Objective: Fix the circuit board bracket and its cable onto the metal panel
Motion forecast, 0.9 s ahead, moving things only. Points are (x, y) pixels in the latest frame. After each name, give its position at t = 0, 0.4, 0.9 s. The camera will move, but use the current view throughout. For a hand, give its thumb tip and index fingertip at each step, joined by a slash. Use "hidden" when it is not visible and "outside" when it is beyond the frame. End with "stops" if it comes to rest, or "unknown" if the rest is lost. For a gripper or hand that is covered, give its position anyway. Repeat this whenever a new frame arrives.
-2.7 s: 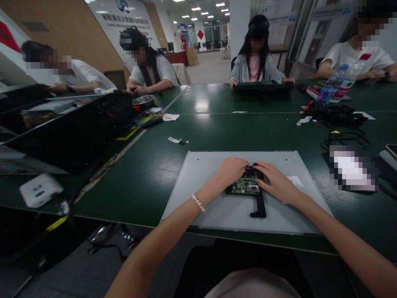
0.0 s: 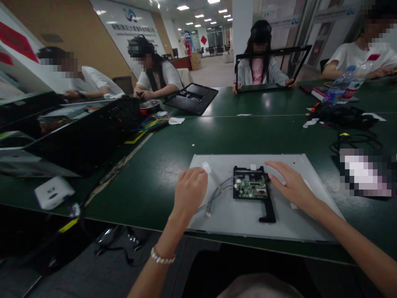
long white tape strip: (206, 167) (219, 188) (220, 194)
left hand: (206, 176)/(208, 178) (221, 203)/(225, 200) (220, 208)/(222, 202)
right hand: (271, 177)/(263, 166) (239, 211)/(227, 196) (230, 206)/(225, 208)

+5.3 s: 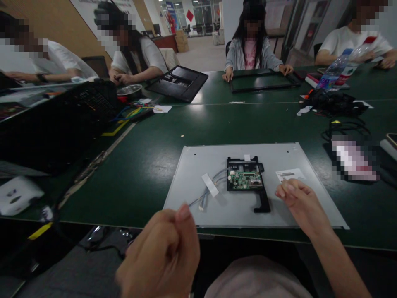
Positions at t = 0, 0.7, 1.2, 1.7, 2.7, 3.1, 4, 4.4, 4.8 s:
gray metal panel: (246, 183) (246, 183) (246, 183) (246, 183) (221, 184) (208, 180) (191, 176) (184, 175) (172, 173)
black bracket with circuit board and cable: (244, 176) (244, 176) (244, 176) (244, 176) (216, 173) (202, 171) (184, 168) (177, 168) (165, 165)
left hand: (193, 209)/(183, 242) (211, 189)/(214, 181) (210, 189)/(209, 176) (184, 196)/(176, 181) (144, 183)/(133, 174) (145, 186)/(136, 177) (174, 209)/(165, 198) (170, 203)/(159, 195) (161, 200)/(146, 193)
right hand: (286, 187)/(294, 199) (249, 172)/(242, 161) (281, 172)/(276, 157) unknown

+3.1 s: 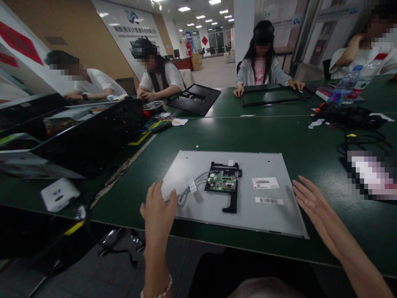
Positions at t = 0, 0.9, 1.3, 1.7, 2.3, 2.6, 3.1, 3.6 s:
gray metal panel: (228, 189) (211, 184) (204, 183) (193, 180) (184, 179) stops
black bracket with circuit board and cable: (222, 180) (205, 176) (198, 176) (188, 173) (179, 172) stops
short white tape piece: (231, 162) (231, 162) (231, 162) (231, 162) (231, 162) (231, 162) (231, 162) (191, 154)
left hand: (173, 191)/(164, 182) (196, 214)/(188, 203) (192, 208)/(182, 200) (184, 204)/(171, 197) (174, 202)/(161, 196) (172, 201)/(161, 195) (175, 165)/(176, 158) (184, 157)/(185, 160)
right hand: (306, 198)/(303, 179) (258, 232)/(247, 200) (246, 228)/(237, 201) (231, 222)/(224, 198) (218, 220)/(213, 196) (219, 218)/(214, 195) stops

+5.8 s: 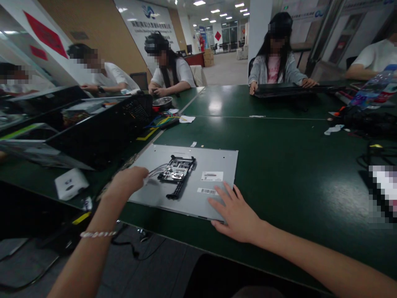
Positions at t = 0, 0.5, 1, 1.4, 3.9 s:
gray metal panel: (183, 179) (183, 179) (183, 179) (183, 179) (187, 188)
black bracket with circuit board and cable: (177, 171) (177, 171) (177, 171) (177, 171) (183, 178)
long white tape strip: (146, 178) (155, 157) (163, 138) (182, 143) (182, 143)
right hand: (212, 224)/(209, 202) (211, 224)/(209, 201) (210, 226)/(208, 203) (211, 226)/(207, 203) (261, 184)/(260, 176)

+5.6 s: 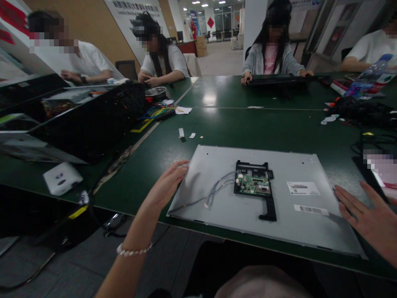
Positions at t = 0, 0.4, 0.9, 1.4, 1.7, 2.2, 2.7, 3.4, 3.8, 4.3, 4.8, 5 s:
gray metal panel: (257, 194) (266, 195) (268, 194) (271, 194) stops
black bracket with circuit board and cable: (253, 181) (261, 182) (262, 182) (266, 183) stops
short white tape piece: (192, 136) (192, 136) (192, 136) (192, 136) (192, 136) (192, 136) (192, 136) (192, 136) (195, 134) (235, 138) (262, 161) (261, 162)
left hand: (189, 170)/(191, 163) (197, 173)/(198, 166) (199, 176)/(198, 165) (202, 177)/(200, 165) (203, 178)/(199, 165) (202, 179)/(199, 166) (203, 180)/(200, 167) (187, 140)/(190, 139) (191, 137)/(195, 137) (230, 140)/(231, 141) (257, 164)/(256, 167) (258, 164)/(256, 167)

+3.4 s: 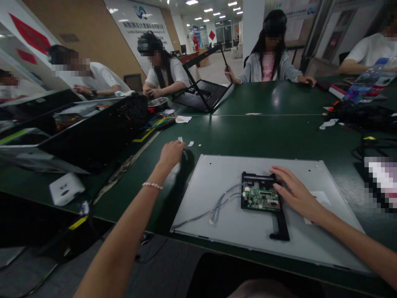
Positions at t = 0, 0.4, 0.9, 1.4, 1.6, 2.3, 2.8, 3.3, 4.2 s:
short white tape piece: (190, 144) (191, 143) (229, 147) (256, 171) (255, 172) stops
long white tape strip: (181, 140) (181, 140) (181, 140) (181, 140) (181, 140) (181, 140) (181, 140) (186, 145) (223, 197)
left hand: (182, 150)/(187, 149) (187, 147)/(192, 146) (224, 150)/(226, 151) (251, 174)/(250, 177) (252, 174)/(251, 177) (240, 162)/(243, 159) (180, 149)/(179, 141) (186, 148)/(187, 148) (231, 216)/(234, 213)

